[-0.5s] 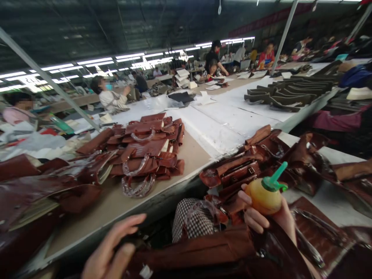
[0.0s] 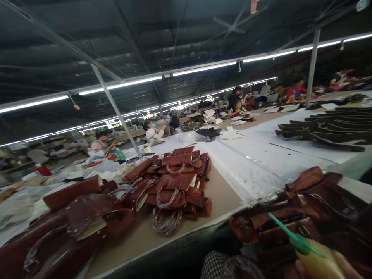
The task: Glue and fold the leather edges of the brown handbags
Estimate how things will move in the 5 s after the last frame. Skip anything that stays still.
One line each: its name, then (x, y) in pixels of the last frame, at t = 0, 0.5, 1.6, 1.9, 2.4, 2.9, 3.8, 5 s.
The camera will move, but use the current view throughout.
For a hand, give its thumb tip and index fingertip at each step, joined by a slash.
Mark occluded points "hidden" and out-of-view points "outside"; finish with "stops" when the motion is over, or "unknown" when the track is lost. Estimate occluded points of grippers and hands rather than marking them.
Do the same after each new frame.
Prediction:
yellow glue bottle with green nozzle: (328, 271) (331, 268) outside outside outside outside outside outside

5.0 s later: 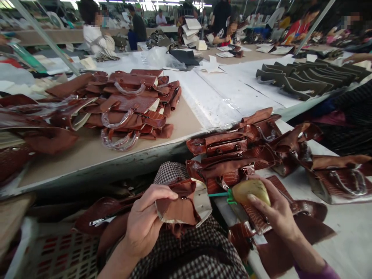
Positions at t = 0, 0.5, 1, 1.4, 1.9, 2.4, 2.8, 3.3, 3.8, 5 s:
yellow glue bottle with green nozzle: (249, 193) (241, 186) (240, 188) (242, 190) (251, 195) (244, 198) (257, 203) (249, 206) (257, 236) (266, 222)
brown leather handbag: (145, 213) (145, 216) (145, 217) (145, 219) (147, 226) (143, 224) (145, 228) (147, 232) (151, 235) (156, 230)
left hand: (171, 203)/(177, 205) (169, 203)/(177, 209) (171, 209)/(179, 212) (173, 215)/(182, 215) (175, 237)/(182, 233) (174, 232)/(178, 226) (175, 245)/(179, 239) (186, 271)/(186, 252) (179, 261)/(185, 251) (179, 260)/(184, 245)
right hand: (249, 195)/(251, 180) (238, 190)/(239, 175) (240, 192)/(240, 177) (241, 195)/(240, 180) (250, 195)/(250, 182) (244, 201)/(247, 185) (257, 201)/(255, 189) (245, 204)/(245, 196) (253, 227)/(248, 215) (264, 218)/(262, 207)

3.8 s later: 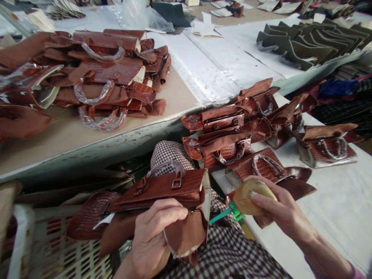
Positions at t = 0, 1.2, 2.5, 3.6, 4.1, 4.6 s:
yellow glue bottle with green nozzle: (253, 198) (261, 187) (295, 190) (288, 211) (263, 162) (258, 141)
brown leather handbag: (151, 208) (155, 203) (163, 186) (194, 242) (178, 217) (151, 203)
left hand: (183, 227)/(187, 218) (182, 226)/(186, 213) (93, 151)/(103, 155) (134, 220)/(134, 209) (210, 219)/(234, 226) (206, 199)/(232, 200)
right hand: (250, 192)/(244, 182) (260, 183)/(257, 174) (308, 187)/(278, 174) (314, 200)/(273, 190) (288, 153)/(246, 167) (293, 136)/(260, 133)

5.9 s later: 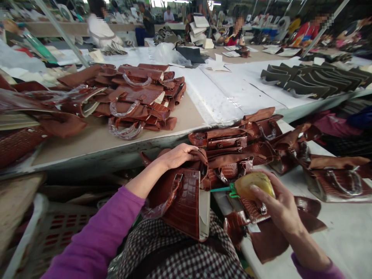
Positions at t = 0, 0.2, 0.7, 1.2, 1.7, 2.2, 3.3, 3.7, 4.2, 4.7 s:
yellow glue bottle with green nozzle: (253, 187) (252, 184) (251, 194) (251, 216) (253, 223) (283, 203) (240, 179) (241, 178) (242, 179) (248, 192)
brown leather handbag: (179, 195) (178, 196) (180, 198) (179, 198) (180, 198) (157, 187) (147, 205) (147, 208) (149, 207) (153, 212)
left hand: (202, 160)/(205, 166) (202, 161)/(205, 167) (202, 164)/(205, 169) (202, 164)/(204, 167) (202, 164)/(202, 166) (172, 172)/(188, 171) (174, 202)/(184, 207) (176, 209)/(188, 212) (178, 214)/(189, 216) (181, 231)/(187, 227)
right hand: (252, 186)/(253, 173) (252, 185)/(254, 173) (250, 195)/(251, 179) (250, 219)/(248, 198) (252, 223)/(250, 203) (287, 201)/(282, 188) (238, 180)/(240, 169) (238, 181)/(240, 169) (239, 181)/(242, 170) (246, 189)/(246, 179)

